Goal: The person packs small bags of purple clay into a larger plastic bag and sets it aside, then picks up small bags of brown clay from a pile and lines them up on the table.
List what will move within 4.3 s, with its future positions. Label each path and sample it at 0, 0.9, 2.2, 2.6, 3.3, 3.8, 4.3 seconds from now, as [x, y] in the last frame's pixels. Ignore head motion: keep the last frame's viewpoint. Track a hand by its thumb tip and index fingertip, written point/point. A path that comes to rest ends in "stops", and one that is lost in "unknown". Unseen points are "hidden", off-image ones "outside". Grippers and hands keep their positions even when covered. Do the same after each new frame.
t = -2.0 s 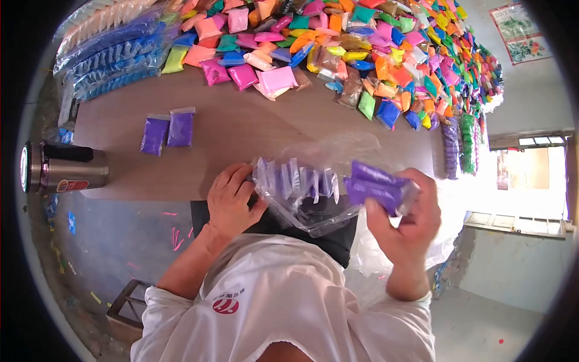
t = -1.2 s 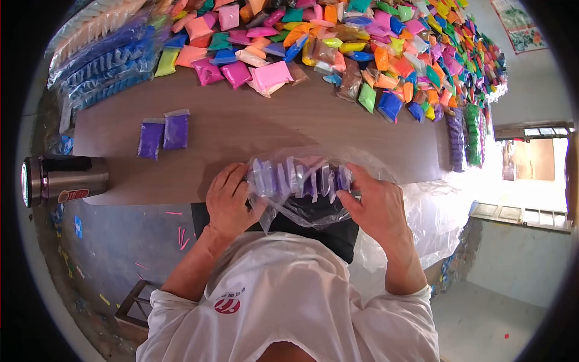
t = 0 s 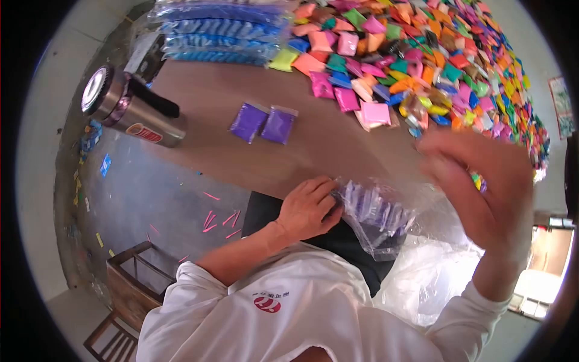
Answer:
pair of purple clay packets: [264, 124] [245, 124] [432, 223] [427, 219] [415, 222] [427, 226] [420, 228]
right hand: [436, 165]/[433, 148] [254, 130]/[266, 120] [432, 233]/[442, 213] [431, 234]/[435, 214] [417, 227]/[425, 220] [433, 226]/[438, 221] [427, 228]/[429, 218]

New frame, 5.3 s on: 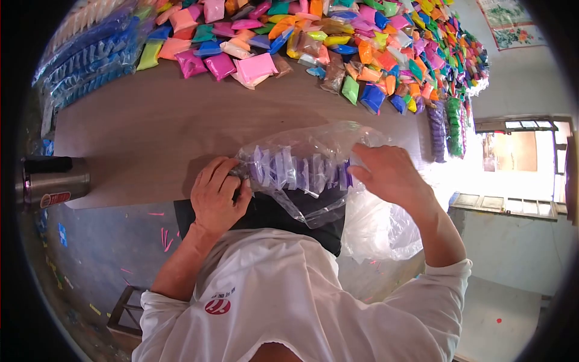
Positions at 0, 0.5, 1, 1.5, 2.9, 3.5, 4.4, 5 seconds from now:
large clear plastic bag: [303, 173] [308, 171] [307, 171] [304, 171] [302, 171] [305, 154] [321, 144] [319, 148]
left hand: [242, 182]/[234, 186] [242, 181]/[236, 183] [241, 180]/[235, 183] [241, 181]/[236, 183] [240, 181]/[236, 183] [232, 160]/[227, 163] [315, 116]/[301, 113] [310, 112]/[295, 111]
right hand: [355, 173]/[359, 156] [351, 209]/[356, 183] [361, 175]/[361, 159] [356, 179]/[353, 152] [351, 195]/[353, 187] [357, 163]/[361, 156] [359, 136]/[351, 127] [352, 152]/[346, 136]

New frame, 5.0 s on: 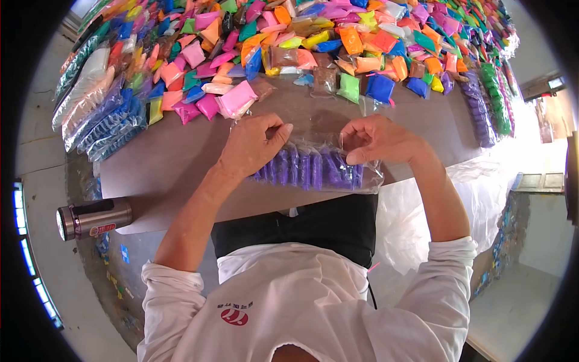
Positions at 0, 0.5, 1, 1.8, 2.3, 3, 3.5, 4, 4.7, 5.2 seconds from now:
large clear plastic bag: [309, 165] [306, 167] [304, 172] [304, 184] [301, 189] [298, 188] [305, 190] [305, 191] [297, 194] [287, 178]
left hand: [289, 130]/[280, 132] [284, 131]/[275, 134] [280, 134]/[271, 138] [269, 151]/[259, 157] [269, 151]/[259, 158] [272, 161]/[259, 166] [288, 170]/[274, 170] [284, 170]/[275, 168] [284, 168]/[271, 174] [270, 155]/[258, 155]
right hand: [347, 163]/[344, 144] [338, 167]/[327, 145] [336, 175]/[322, 147] [340, 187]/[329, 153] [347, 188]/[350, 166] [339, 159]/[343, 159] [340, 161]/[340, 157] [341, 174]/[348, 168] [300, 208]/[315, 172] [288, 178]/[299, 154]

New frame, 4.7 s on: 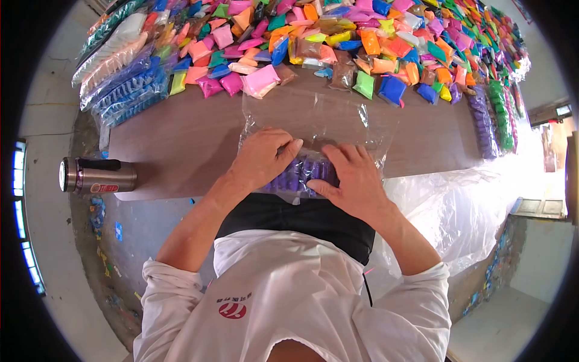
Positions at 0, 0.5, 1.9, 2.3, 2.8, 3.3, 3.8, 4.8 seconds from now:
large clear plastic bag: [308, 170] [301, 154] [294, 155] stops
left hand: [300, 144]/[286, 150] [289, 129]/[276, 130] [285, 142]/[279, 140] [281, 155]/[278, 142] [212, 153]/[226, 148] [225, 171]/[230, 175] [231, 176]/[229, 184] [234, 179]/[233, 182]
right hand: [311, 184]/[328, 151] [301, 155]/[314, 135] [295, 149]/[299, 140] [303, 157]/[305, 153] [309, 168]/[303, 162] [307, 169]/[303, 165] [352, 166]/[364, 168] [367, 146]/[371, 145]

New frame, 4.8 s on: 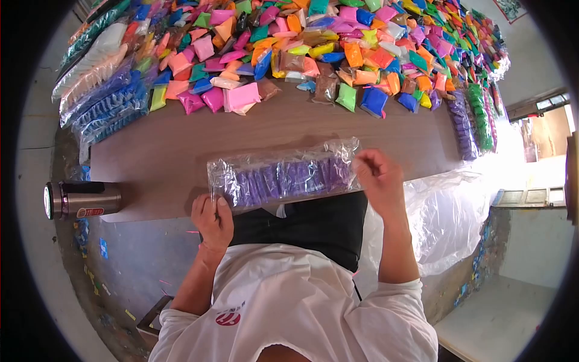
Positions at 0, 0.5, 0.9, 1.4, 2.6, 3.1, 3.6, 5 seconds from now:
large clear plastic bag: [283, 176] [285, 177] [289, 166] [303, 159] [291, 153] [331, 152] [444, 121] [446, 126]
left hand: [221, 199]/[220, 202] [222, 199]/[221, 203] [189, 186]/[202, 199] [176, 175]/[181, 188] [185, 175]/[183, 184] [184, 174]/[183, 181] [186, 172]/[183, 182] [181, 174]/[179, 183]
right hand: [353, 162]/[357, 160] [289, 218]/[283, 187] [290, 184]/[284, 177] [291, 138]/[295, 136] [284, 178]/[277, 138] [339, 170]/[340, 133] [460, 141]/[470, 130] [451, 134]/[464, 128]

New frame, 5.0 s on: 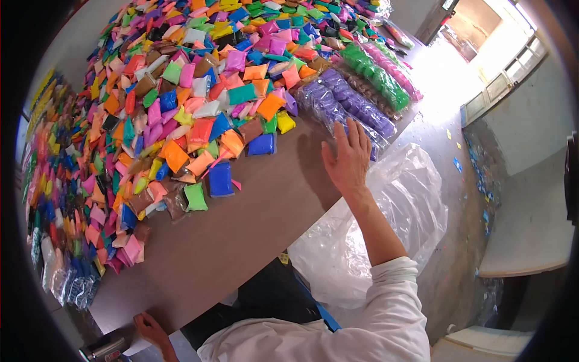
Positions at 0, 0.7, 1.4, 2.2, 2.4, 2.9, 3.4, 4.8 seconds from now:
right hand: [327, 144]/[339, 124] [240, 109]/[275, 84] [207, 59]/[220, 52] [287, 93]/[307, 56] [289, 99]/[308, 57] [272, 72]/[284, 53] [180, 59]/[180, 43] [269, 79]/[269, 69]

